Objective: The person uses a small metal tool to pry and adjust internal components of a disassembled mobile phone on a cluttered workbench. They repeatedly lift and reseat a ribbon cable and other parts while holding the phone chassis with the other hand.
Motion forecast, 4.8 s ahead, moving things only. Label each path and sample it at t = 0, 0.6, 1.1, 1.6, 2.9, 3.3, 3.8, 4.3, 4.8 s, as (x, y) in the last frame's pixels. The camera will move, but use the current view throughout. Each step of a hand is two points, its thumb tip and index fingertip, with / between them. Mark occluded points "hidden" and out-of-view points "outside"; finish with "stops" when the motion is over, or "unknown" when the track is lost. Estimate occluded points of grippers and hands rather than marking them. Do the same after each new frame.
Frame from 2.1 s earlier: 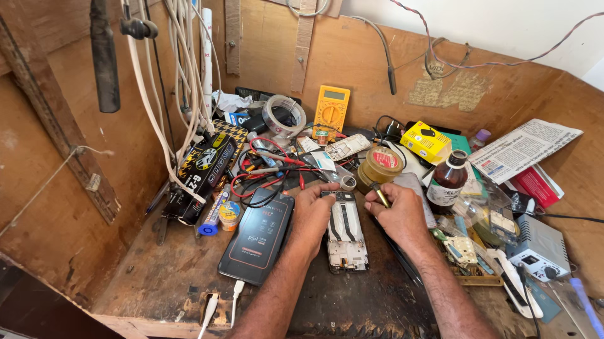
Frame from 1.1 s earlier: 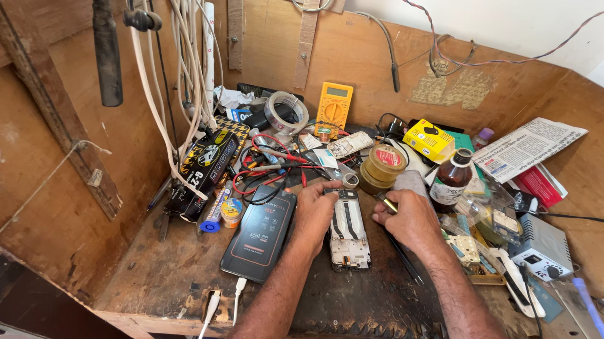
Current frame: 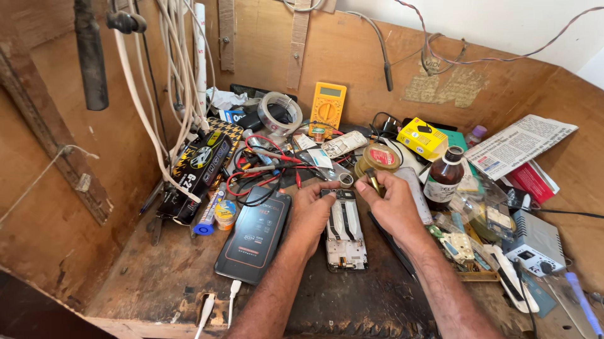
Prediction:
small yellow-green metal screwdriver: (376, 185) (361, 187) (362, 189) (362, 189) (363, 187) (366, 186) (363, 189) stops
right hand: (359, 186)/(359, 189) (347, 189)/(353, 187) (346, 191)/(354, 191) (346, 192)/(347, 191) (346, 188)/(345, 189) (349, 186)/(347, 187) (346, 190)/(346, 189) stops

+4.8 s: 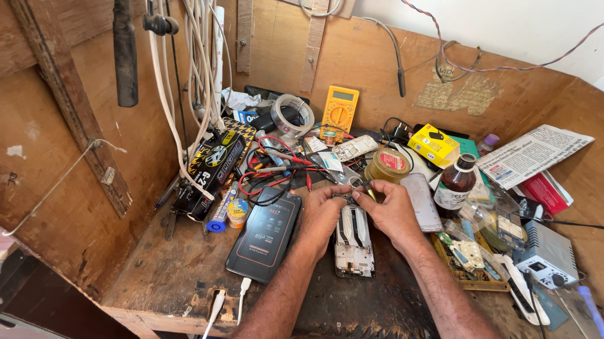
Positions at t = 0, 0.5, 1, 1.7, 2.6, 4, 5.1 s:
small yellow-green metal screwdriver: (372, 193) (376, 198) (385, 201) (372, 179) (370, 188) (370, 172) (373, 176)
left hand: (344, 202)/(351, 190) (348, 201)/(349, 187) (348, 199)/(348, 187) (337, 194)/(336, 181) stops
right hand: (353, 195)/(353, 192) (359, 197)/(356, 194) (368, 193)/(365, 186) (381, 175)/(382, 170) (382, 179)/(385, 171) (358, 179)/(368, 164) (356, 176)/(376, 166)

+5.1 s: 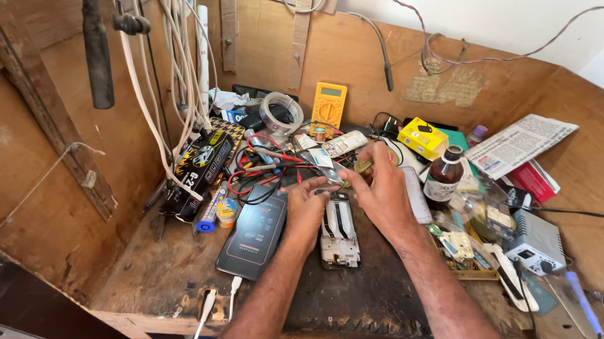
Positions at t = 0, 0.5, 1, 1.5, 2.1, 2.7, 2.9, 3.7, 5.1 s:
disassembled phone chassis: (340, 231) (337, 233) (335, 233) (335, 233) (334, 233) (335, 228) (338, 230) (322, 200) (335, 182)
small yellow-green metal screwdriver: (360, 169) (361, 171) (359, 170) (361, 168) (361, 170) (393, 181) (389, 191) hidden (357, 220)
left hand: (327, 194)/(326, 179) (327, 196)/(326, 179) (327, 196)/(326, 180) (326, 197)/(326, 178) (326, 196)/(327, 178) (326, 189)/(326, 173) (341, 191)/(332, 173) (305, 171)/(301, 153) (316, 172)/(344, 172)
right hand: (343, 170)/(362, 159) (343, 174)/(362, 163) (345, 175)/(358, 162) (342, 172)/(361, 160) (341, 173)/(357, 158) (388, 172)/(413, 160) (384, 183)/(403, 171) (368, 192)/(371, 190) (366, 153)/(366, 142)

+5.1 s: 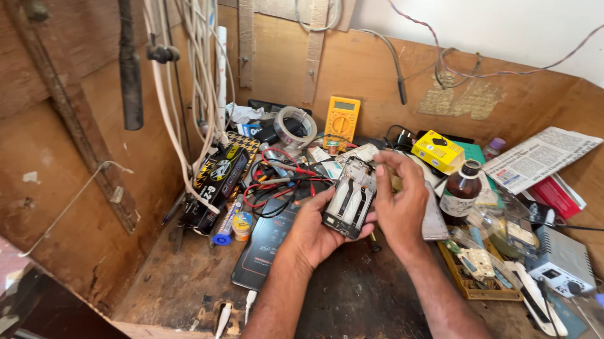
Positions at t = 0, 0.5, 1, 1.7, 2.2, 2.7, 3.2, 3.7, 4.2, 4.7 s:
left hand: (332, 187)/(360, 188) (321, 185)/(343, 181) (329, 186)/(348, 187) (330, 187)/(347, 188) (333, 188)/(350, 190) (336, 187)/(352, 191) (335, 187)/(353, 190) (330, 185)/(349, 187) (327, 183)/(351, 188) (323, 181)/(350, 183)
right hand: (382, 169)/(382, 159) (360, 193)/(363, 173) (360, 192)/(367, 174) (350, 193)/(356, 185) (356, 188)/(362, 187) (360, 190)/(363, 188) (360, 192)/(364, 191) (362, 195)/(366, 195) (366, 196)/(370, 197) (368, 197)/(371, 200)

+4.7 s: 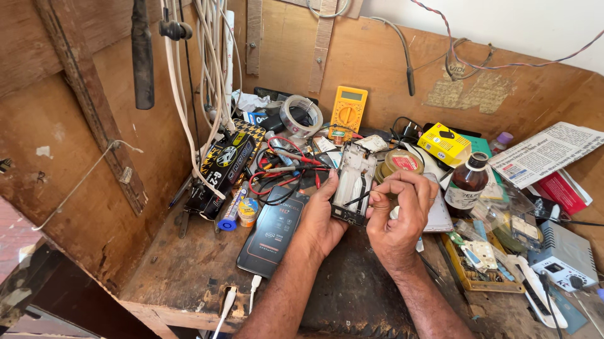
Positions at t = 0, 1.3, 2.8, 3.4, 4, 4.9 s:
right hand: (377, 187)/(380, 191) (344, 199)/(350, 190) (355, 179)/(363, 171) (357, 173)/(366, 167) (358, 176)/(364, 167) (360, 176)/(372, 165)

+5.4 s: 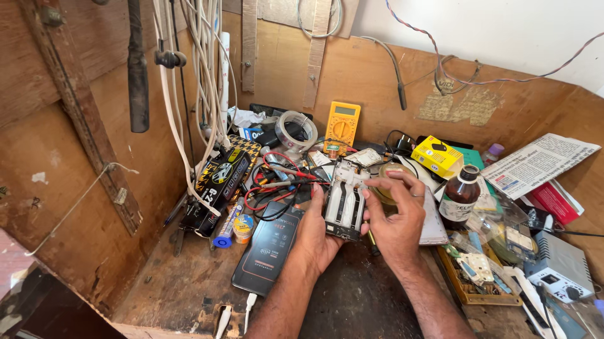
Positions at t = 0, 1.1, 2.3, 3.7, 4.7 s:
disassembled phone chassis: (346, 200) (341, 199) (345, 201) (347, 205) (332, 195)
left hand: (313, 186)/(352, 190) (312, 187)/(346, 189) (317, 184)/(354, 189) (334, 188)/(354, 193) (310, 185)/(341, 184)
right hand: (364, 195)/(369, 185) (367, 205)/(379, 210) (363, 183)/(376, 183) (357, 189)/(367, 180) (357, 235)/(361, 222)

